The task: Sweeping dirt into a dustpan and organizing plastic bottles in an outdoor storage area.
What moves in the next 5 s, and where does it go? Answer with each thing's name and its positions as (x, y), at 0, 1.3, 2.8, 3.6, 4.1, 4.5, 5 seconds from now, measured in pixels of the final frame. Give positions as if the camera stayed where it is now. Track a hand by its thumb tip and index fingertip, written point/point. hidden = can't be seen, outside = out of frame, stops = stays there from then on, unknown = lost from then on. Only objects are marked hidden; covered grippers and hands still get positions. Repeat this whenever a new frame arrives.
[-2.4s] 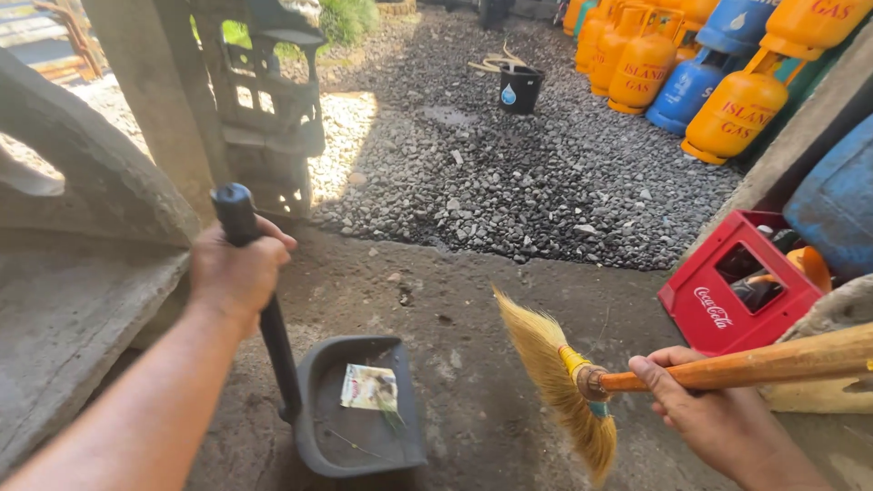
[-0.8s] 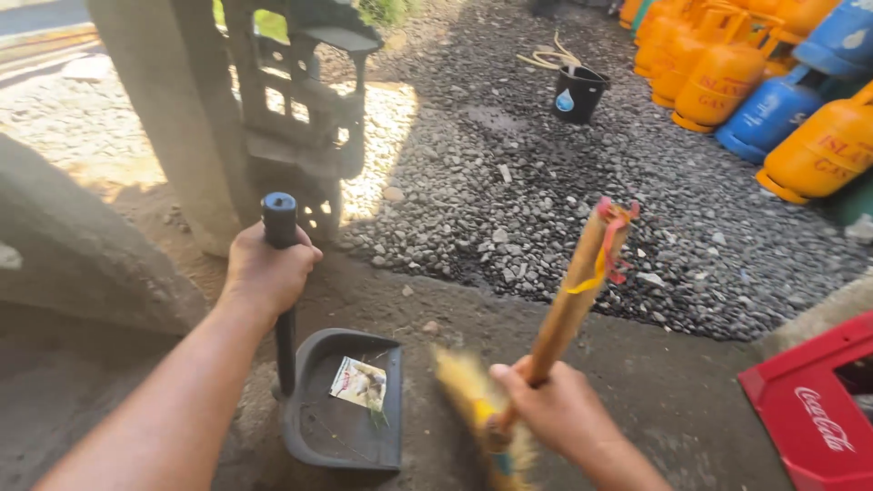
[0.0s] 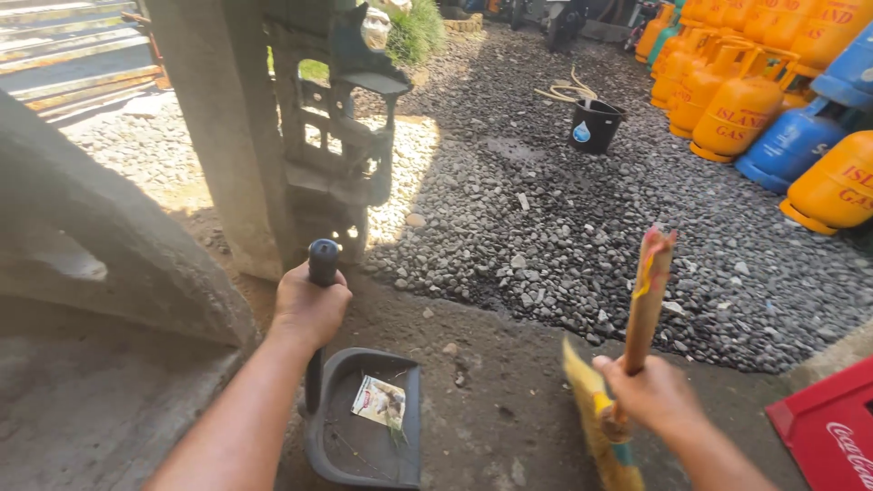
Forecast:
dark gray long-handled dustpan: (359, 413) (361, 414) (550, 443) (618, 437) (615, 405) (606, 387) (607, 385)
straw broom with wooden handle: (618, 413) (522, 414) (820, 476) outside outside (813, 467) (830, 448)
left hand: (343, 291)/(347, 287) (338, 283)/(344, 286) (548, 321)/(548, 321) (573, 302)/(577, 302) (594, 266)/(592, 264) (608, 260)/(607, 260) (617, 270)/(616, 268)
right hand: (599, 361)/(612, 376) (538, 365)/(543, 376) outside outside outside (816, 440)/(829, 460) (835, 428)/(833, 438)

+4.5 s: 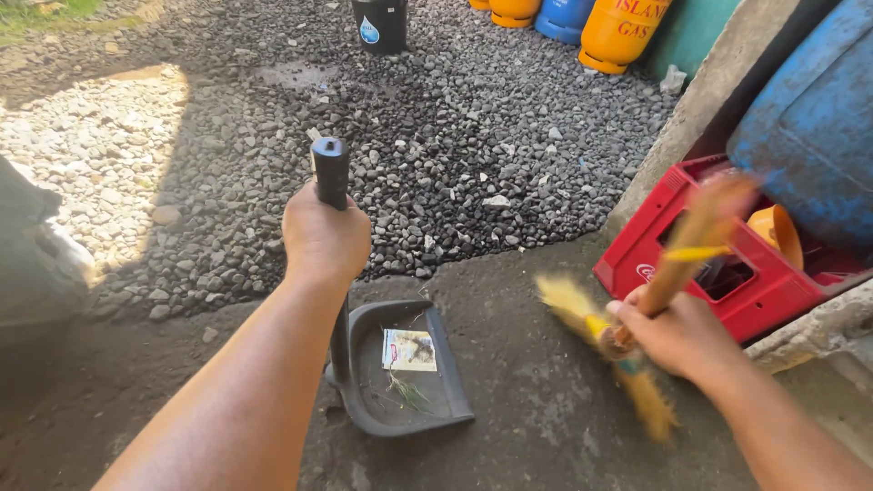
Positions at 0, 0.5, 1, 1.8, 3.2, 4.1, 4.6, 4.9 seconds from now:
dark gray long-handled dustpan: (390, 366) (389, 364) (392, 366) (393, 364) (348, 426) (392, 417) (460, 403) (480, 413)
straw broom with wooden handle: (621, 338) (630, 313) (593, 307) (617, 308) (627, 388) (663, 373) (706, 371) outside
left hand: (342, 203)/(344, 203) (357, 213)/(359, 209) (346, 210)/(348, 215) (345, 221)/(347, 221) (302, 273)/(298, 273) (360, 250)/(357, 251) (463, 219)/(461, 223) (489, 222)/(491, 236)
right hand: (617, 311)/(633, 323) (628, 294)/(632, 300) (659, 253)/(657, 271) (637, 239)/(649, 263) (600, 327)/(616, 337) (658, 301)/(669, 320) (776, 255)/(806, 307) (790, 347)/(863, 401)

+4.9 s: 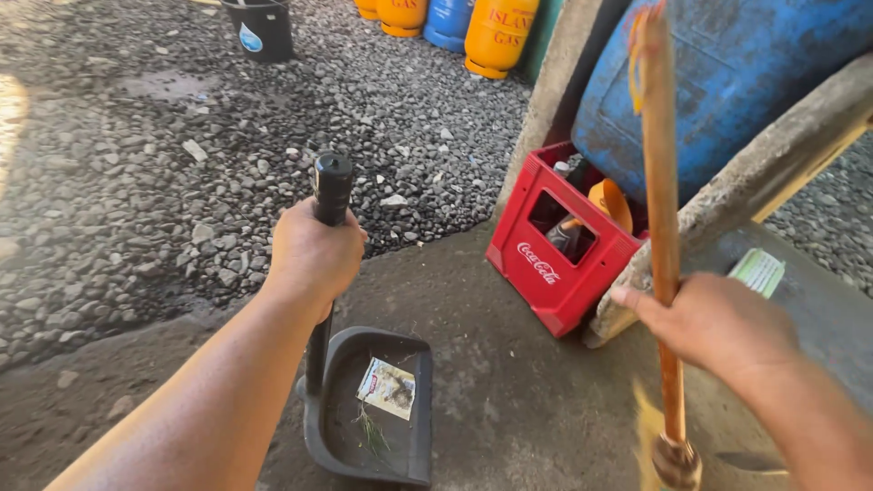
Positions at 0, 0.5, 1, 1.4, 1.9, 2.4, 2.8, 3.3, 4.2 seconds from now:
dark gray long-handled dustpan: (362, 402) (361, 401) (308, 375) (306, 377) (293, 384) (198, 435) (208, 438) (206, 442) (211, 454)
straw broom with wooden handle: (674, 436) (626, 392) (471, 312) (473, 227) (510, 336) (489, 279) (439, 323) (488, 338) (466, 338)
left hand: (353, 218)/(358, 232) (330, 205)/(336, 221) (289, 193)/(296, 196) (259, 209)/(263, 220) (258, 222)/(260, 225) (128, 234)/(134, 240) (124, 242)/(130, 249) (97, 283)/(105, 282) (128, 306)/(127, 294)
right hand: (615, 297)/(672, 332) (586, 336)/(619, 373) (518, 206)/(528, 239) (577, 142)/(578, 170) (485, 268)/(511, 280) (483, 247)/(495, 247) (494, 271)/(497, 270) (448, 302)/(472, 312) (418, 285)/(449, 286)

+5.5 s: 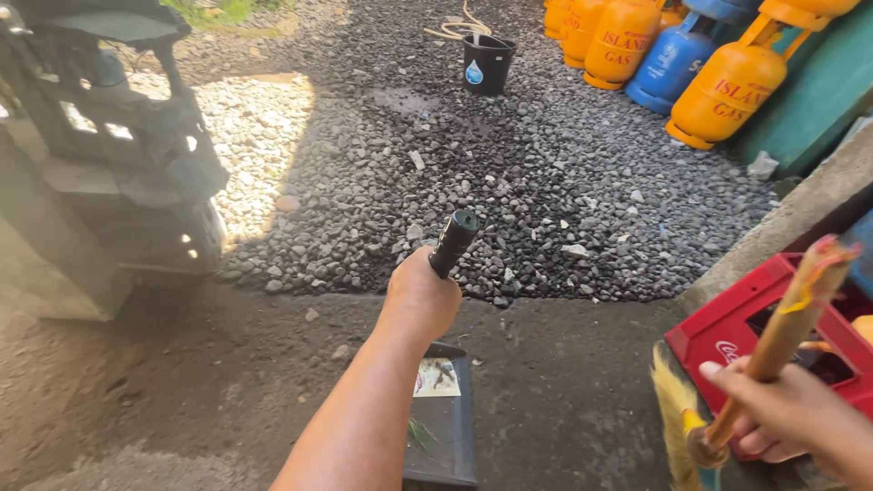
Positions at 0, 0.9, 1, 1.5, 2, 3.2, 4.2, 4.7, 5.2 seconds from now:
dark gray long-handled dustpan: (436, 413) (415, 384) (419, 391) (414, 424) outside hidden hidden hidden hidden
straw broom with wooden handle: (713, 439) (681, 400) (672, 415) outside (547, 467) outside outside outside outside
left hand: (442, 282)/(444, 268) (421, 263)/(425, 256) (422, 282)/(425, 273) (386, 381)/(362, 379) outside unknown
right hand: (710, 368)/(726, 388) (688, 428)/(669, 419) (694, 447)/(670, 432) outside outside outside outside unknown

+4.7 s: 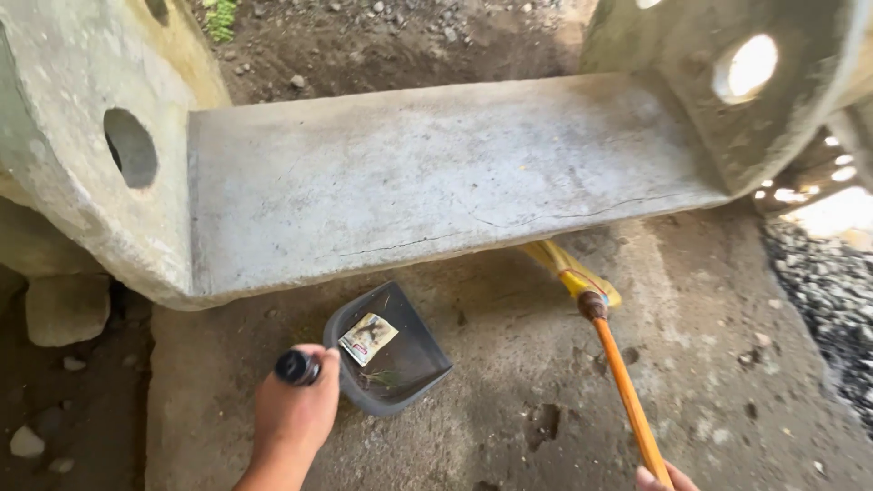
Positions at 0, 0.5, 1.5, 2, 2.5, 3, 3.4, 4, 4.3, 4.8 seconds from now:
dark gray long-handled dustpan: (382, 351) (335, 403) outside outside outside outside outside outside outside outside
straw broom with wooden handle: (585, 292) (616, 307) (443, 354) (306, 392) (355, 341) (172, 485) (295, 401) (120, 477) (317, 435) outside
left hand: (333, 351)/(329, 357) (234, 479)/(227, 471) outside outside outside outside outside outside outside outside

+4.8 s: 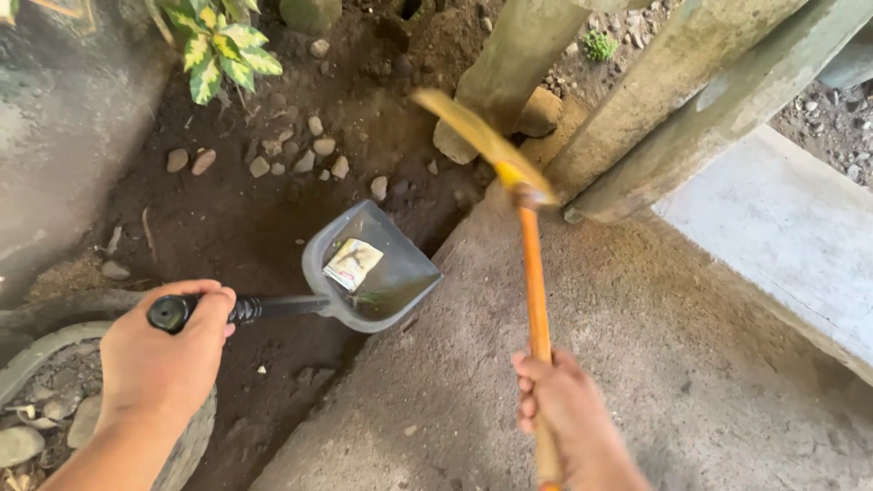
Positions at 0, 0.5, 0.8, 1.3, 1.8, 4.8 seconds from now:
dark gray long-handled dustpan: (363, 270) (338, 283) (328, 289) (330, 288) (306, 292) (469, 133)
straw broom with wooden handle: (525, 207) (453, 237) (582, 296) (475, 238) (470, 329) (520, 80)
left hand: (222, 295)/(225, 298) (205, 317)/(204, 316) (197, 314)/(196, 316) (202, 311)/(196, 313) (162, 318)/(158, 316) outside/(317, 52)
right hand: (517, 355)/(517, 362) (481, 384)/(480, 389) (534, 383)/(540, 393) (500, 396)/(506, 411) (455, 414)/(462, 417) (576, 164)/(579, 174)

